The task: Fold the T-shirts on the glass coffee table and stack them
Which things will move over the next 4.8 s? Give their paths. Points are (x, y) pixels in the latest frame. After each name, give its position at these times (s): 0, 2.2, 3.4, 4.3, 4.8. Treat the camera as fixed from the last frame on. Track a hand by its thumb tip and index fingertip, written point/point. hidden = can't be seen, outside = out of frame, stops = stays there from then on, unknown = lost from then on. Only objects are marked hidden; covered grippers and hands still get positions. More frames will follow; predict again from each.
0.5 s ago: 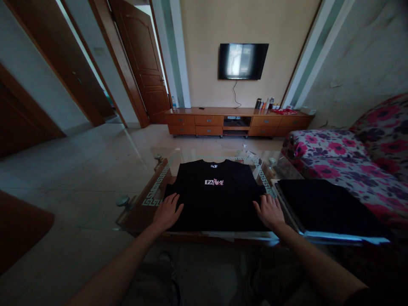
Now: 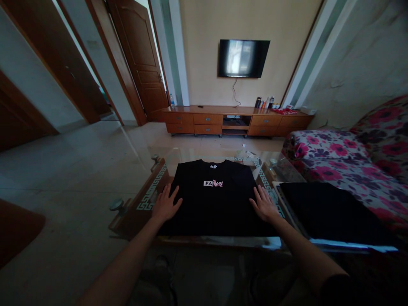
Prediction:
black T-shirt with pink and white logo: (214, 201) (217, 198) (221, 223) (224, 220) (223, 220)
left hand: (180, 199)/(178, 187) (186, 166)/(186, 162) (169, 208)/(163, 209) (176, 187)/(176, 192) (178, 189)/(177, 191)

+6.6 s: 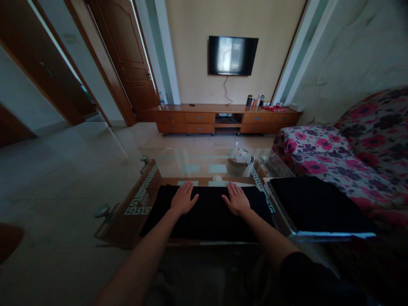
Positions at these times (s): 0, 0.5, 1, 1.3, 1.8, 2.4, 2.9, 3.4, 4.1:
left hand: (197, 196)/(194, 184) (179, 198)/(177, 186) (182, 195)/(183, 187) (195, 211)/(198, 198) (211, 222)/(213, 204) (178, 203)/(173, 189) (173, 196)/(166, 188) (171, 195)/(160, 191) (171, 196)/(171, 197)
right hand: (223, 196)/(228, 185) (242, 195)/(247, 185) (239, 192)/(242, 183) (226, 207)/(226, 195) (217, 213)/(214, 198) (243, 198)/(246, 186) (244, 198)/(247, 186) (243, 197)/(247, 186) (235, 192)/(235, 185)

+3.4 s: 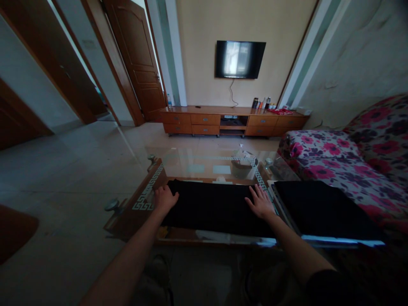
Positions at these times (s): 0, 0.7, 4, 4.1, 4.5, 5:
black T-shirt with pink and white logo: (214, 207) (213, 206) (226, 208) (225, 208) (226, 209) (228, 212)
left hand: (177, 192)/(166, 188) (177, 193)/(177, 194) (224, 214)/(222, 206) unknown
right hand: (247, 198)/(251, 187) (239, 192)/(239, 185) (245, 202)/(243, 199) (246, 202)/(243, 199) (246, 204)/(245, 203) (244, 194)/(250, 185)

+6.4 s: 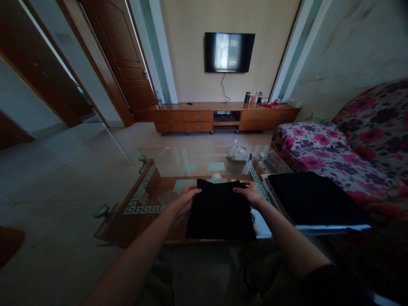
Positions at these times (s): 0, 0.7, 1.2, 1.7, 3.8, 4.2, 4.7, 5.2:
black T-shirt with pink and white logo: (221, 210) (219, 209) (221, 209) (231, 205) (204, 188) (213, 198) (248, 194) (312, 168)
left hand: (203, 191)/(203, 190) (200, 185)/(203, 184) (198, 180)/(204, 185) (203, 190)/(210, 194) (176, 186)/(186, 180) (189, 184)/(194, 180) (196, 191)/(199, 189) (199, 194)/(203, 195)
right hand: (234, 189)/(240, 183) (240, 187)/(237, 184) (241, 183)/(240, 184) (245, 177)/(241, 181) (231, 193)/(228, 190) (243, 199)/(239, 184) (275, 169)/(269, 157) (330, 152)/(333, 136)

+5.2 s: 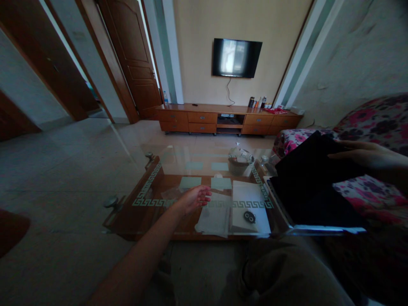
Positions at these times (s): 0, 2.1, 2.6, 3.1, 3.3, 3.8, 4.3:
black T-shirt with pink and white logo: (312, 167) hidden hidden (310, 195) stops
left hand: (207, 189)/(210, 190) (212, 195)/(213, 197) (214, 196)/(214, 199) (211, 193)/(213, 197) (211, 192)/(213, 195) (201, 212)/(201, 196) (200, 215)/(198, 195)

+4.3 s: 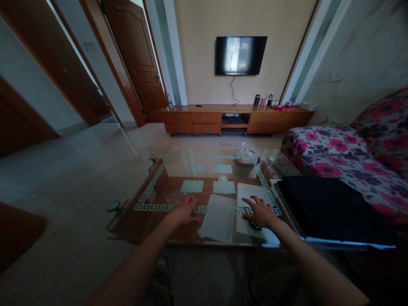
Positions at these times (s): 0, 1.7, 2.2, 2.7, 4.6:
black T-shirt with pink and white logo: (326, 207) (324, 205) (317, 191) (292, 136) (130, 189)
black T-shirt: hidden hidden hidden (302, 205) (326, 205)
left hand: (199, 223)/(198, 201) (199, 223)/(197, 201) (198, 222)/(197, 201) (228, 190)/(228, 168) (151, 186)/(149, 190)
right hand: (244, 216)/(243, 199) (319, 200)/(316, 199) unknown

